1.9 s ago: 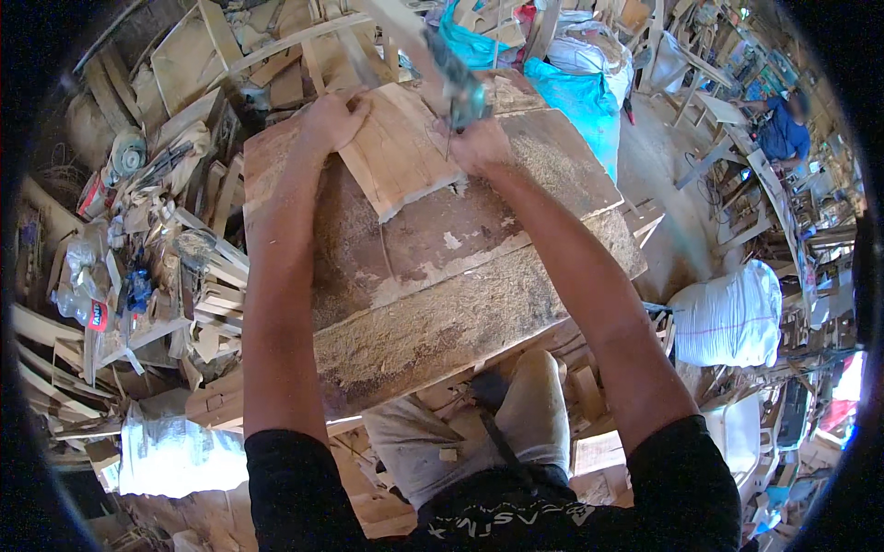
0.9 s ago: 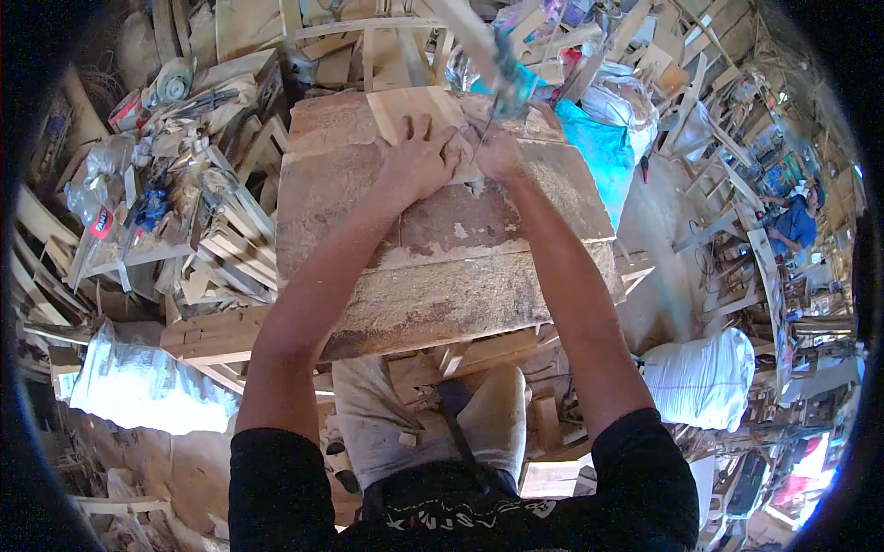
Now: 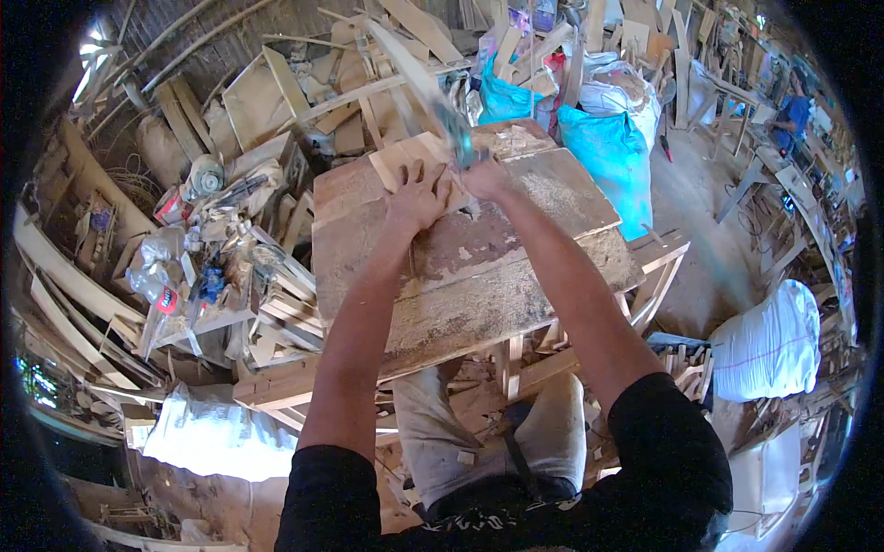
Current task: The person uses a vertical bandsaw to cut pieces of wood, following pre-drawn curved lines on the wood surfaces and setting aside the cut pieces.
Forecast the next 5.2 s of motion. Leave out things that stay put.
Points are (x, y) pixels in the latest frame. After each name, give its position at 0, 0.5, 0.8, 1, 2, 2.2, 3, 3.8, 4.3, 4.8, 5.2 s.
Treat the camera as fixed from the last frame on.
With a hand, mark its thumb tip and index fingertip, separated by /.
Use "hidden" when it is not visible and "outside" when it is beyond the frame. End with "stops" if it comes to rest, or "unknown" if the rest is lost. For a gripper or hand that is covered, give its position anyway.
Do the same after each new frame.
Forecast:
wide wooden board with drawn curves: (414, 168) (407, 167) (415, 165) (397, 172) (375, 263) (378, 275) (367, 294) (423, 300) (530, 362) (543, 333) (518, 314)
narrow curved wood piece: hidden hidden hidden (434, 160) (553, 173) (685, 280) hidden hidden hidden hidden hidden
left hand: (447, 182)/(439, 164) (440, 182)/(433, 164) (441, 183)/(433, 167) (433, 184)/(427, 166) (386, 299)/(385, 262) (376, 321)/(365, 285) (372, 342)/(334, 302) (330, 371)/(384, 320) (471, 447)/(481, 362) (452, 343)/(453, 287) (473, 319)/(474, 288)
right hand: (451, 174)/(456, 159) (444, 162)/(441, 154) (446, 171)/(450, 165) (445, 163)/(442, 156) (568, 204)/(575, 194) (687, 303)/(673, 280) (587, 406)/(592, 399) (607, 389)/(597, 386) (669, 337)/(622, 316) (612, 391)/(603, 346) (541, 378)/(573, 331)

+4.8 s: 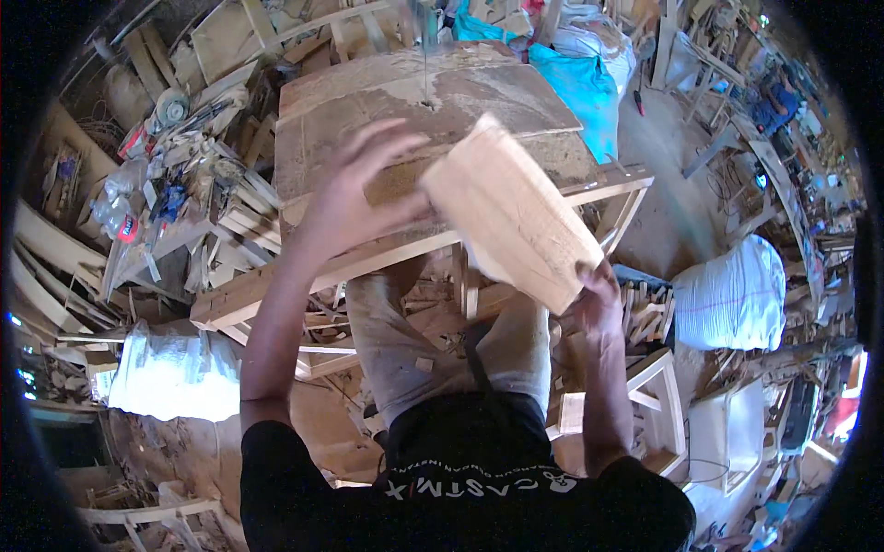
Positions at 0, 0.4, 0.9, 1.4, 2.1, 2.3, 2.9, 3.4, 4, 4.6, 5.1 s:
wide wooden board with drawn curves: (511, 211) (486, 191) (464, 178) (467, 162) (462, 148) (461, 146) (467, 143) (467, 140) (470, 135) stops
left hand: (418, 199)/(421, 139) (440, 196)/(442, 165) (399, 107)/(389, 94) (413, 96)/(398, 82) (411, 86)/(397, 77) (412, 86)/(397, 77) (413, 88)/(397, 77) stops
right hand: (584, 271)/(573, 234) (510, 259)/(542, 211) (471, 261)/(460, 188) (468, 231)/(466, 159) (461, 211)/(462, 144) (463, 210)/(463, 143) (475, 203)/(466, 137) (481, 202)/(469, 136) (490, 198)/(471, 133) (491, 195)/(479, 125) (492, 190)/(477, 123)

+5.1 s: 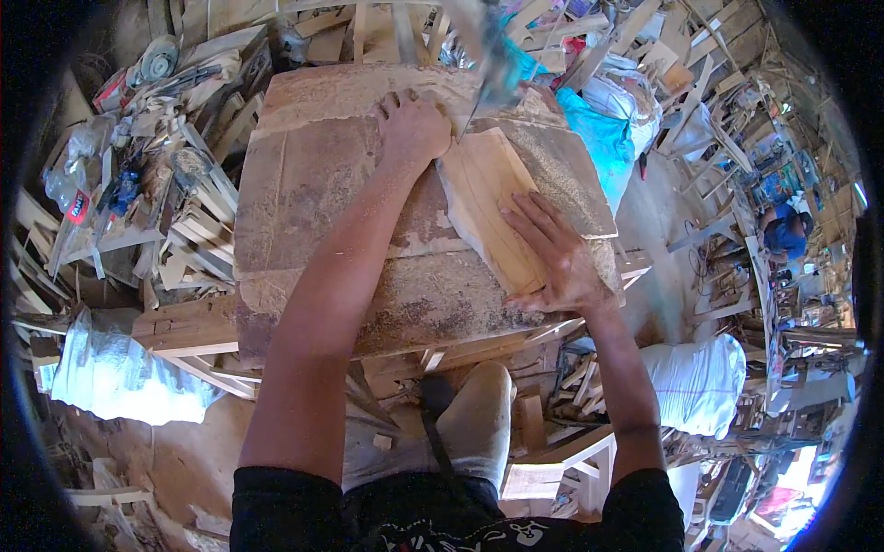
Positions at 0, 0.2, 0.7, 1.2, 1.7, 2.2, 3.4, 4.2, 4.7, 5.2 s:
wide wooden board with drawn curves: (495, 208) (491, 207) (494, 203) (495, 201) (493, 198) (496, 195) (490, 192) (488, 188) (488, 186) (484, 182)
left hand: (441, 123)/(423, 98) (435, 121)/(420, 96) (437, 118)/(423, 95) (437, 115)/(421, 93) (438, 115)/(415, 96) (439, 113)/(417, 96) (439, 110)/(427, 91) (441, 111)/(433, 93) (448, 112)/(448, 91) (435, 105)/(429, 89)

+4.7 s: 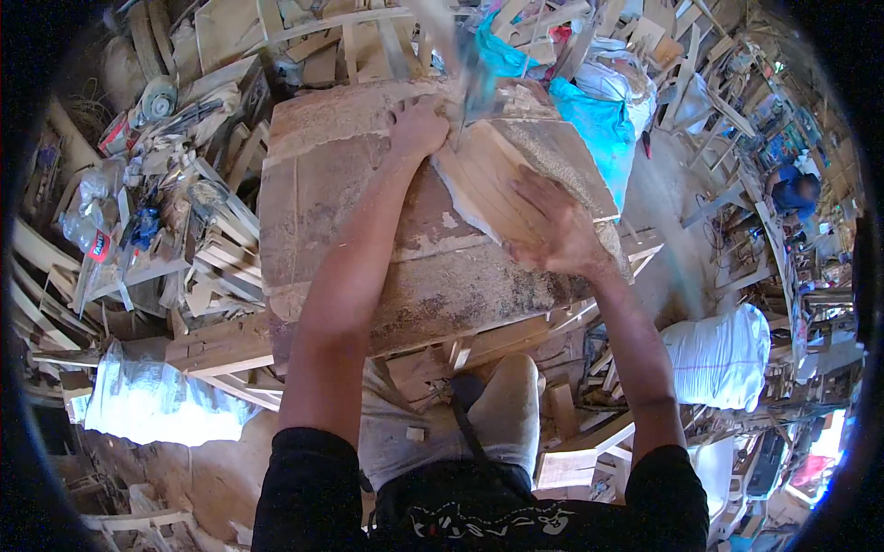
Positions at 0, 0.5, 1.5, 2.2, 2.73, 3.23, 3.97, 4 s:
wide wooden board with drawn curves: (488, 184) (483, 180) (484, 170) (483, 170) (480, 168) (479, 164) stops
left hand: (441, 119)/(438, 98) (428, 114)/(420, 98) (431, 109)/(423, 94) (433, 106)/(425, 96) (427, 102)/(419, 93) (427, 98)/(422, 92) stops
right hand: (515, 246)/(517, 182) (512, 242)/(507, 184) (511, 237)/(509, 181) (507, 231)/(508, 177) (503, 228)/(503, 173) (499, 223)/(500, 170) (488, 221)/(494, 166) (488, 221)/(494, 165)

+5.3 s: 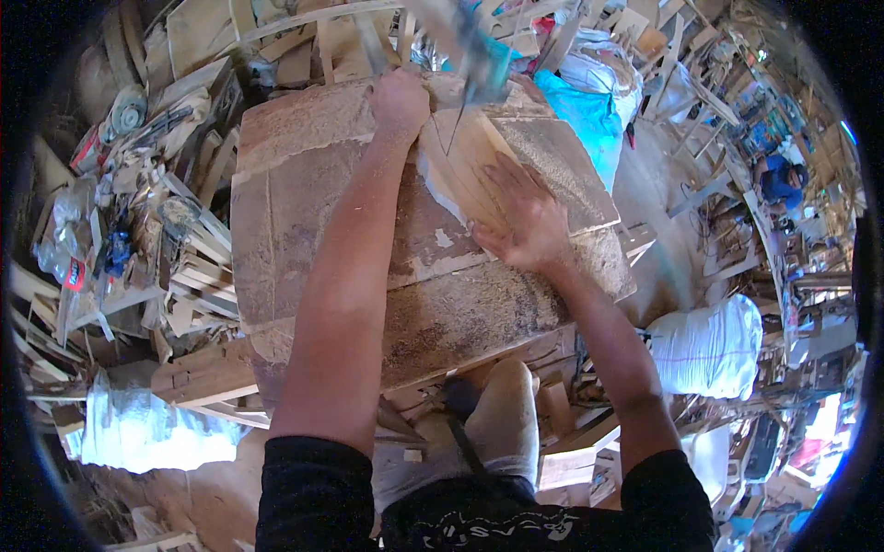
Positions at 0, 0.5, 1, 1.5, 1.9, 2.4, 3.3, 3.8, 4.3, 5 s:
wide wooden board with drawn curves: (467, 164) (466, 160) (464, 161) (461, 156) (472, 158) (464, 156) (456, 148) (454, 148) (455, 143) (446, 146)
left hand: (414, 91)/(408, 85) (416, 85)/(418, 77) (412, 85)/(409, 82) (414, 85)/(410, 81) (419, 84)/(419, 76) (415, 81)/(416, 75) (412, 79)/(417, 68) stops
right hand: (482, 227)/(490, 170) (483, 225)/(489, 167) (479, 222)/(489, 167) (472, 218)/(483, 163) (476, 218)/(490, 162) (469, 215)/(487, 160) (456, 208)/(477, 154) (450, 206)/(477, 153) (453, 202)/(479, 153) (445, 198)/(472, 147)

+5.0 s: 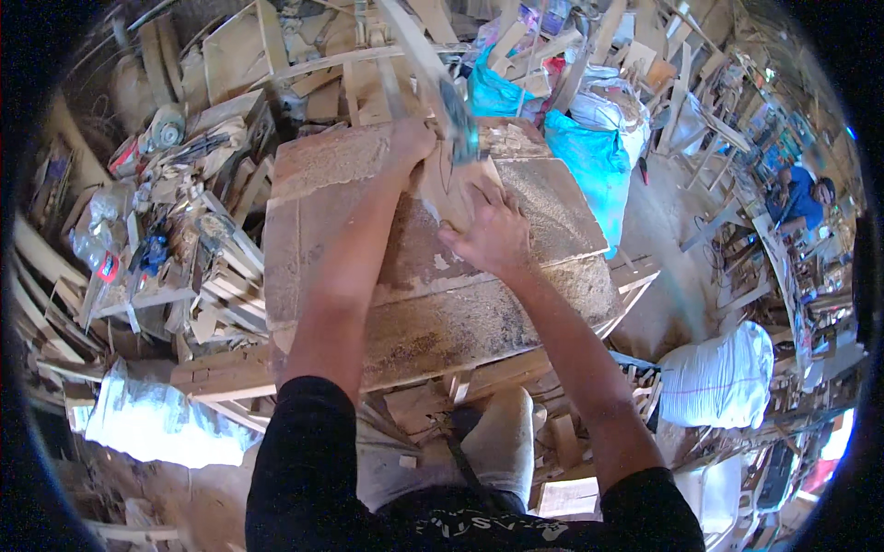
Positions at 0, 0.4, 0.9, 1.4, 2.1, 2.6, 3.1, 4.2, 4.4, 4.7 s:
wide wooden board with drawn curves: (454, 185) (468, 193) (472, 195) (476, 193) (469, 191) (469, 189) (472, 187) (468, 186) stops
left hand: (431, 123)/(427, 114) (446, 148)/(439, 141) (446, 140)/(446, 140) (446, 147)/(448, 136) (442, 142)/(451, 128) (449, 137)/(457, 128) stops
right hand: (449, 230)/(473, 185) (486, 208)/(492, 186) (482, 204)/(494, 180) (483, 202)/(498, 179) (479, 199)/(495, 177) (480, 198)/(497, 176) (482, 198)/(499, 175) (477, 194)/(496, 174) stops

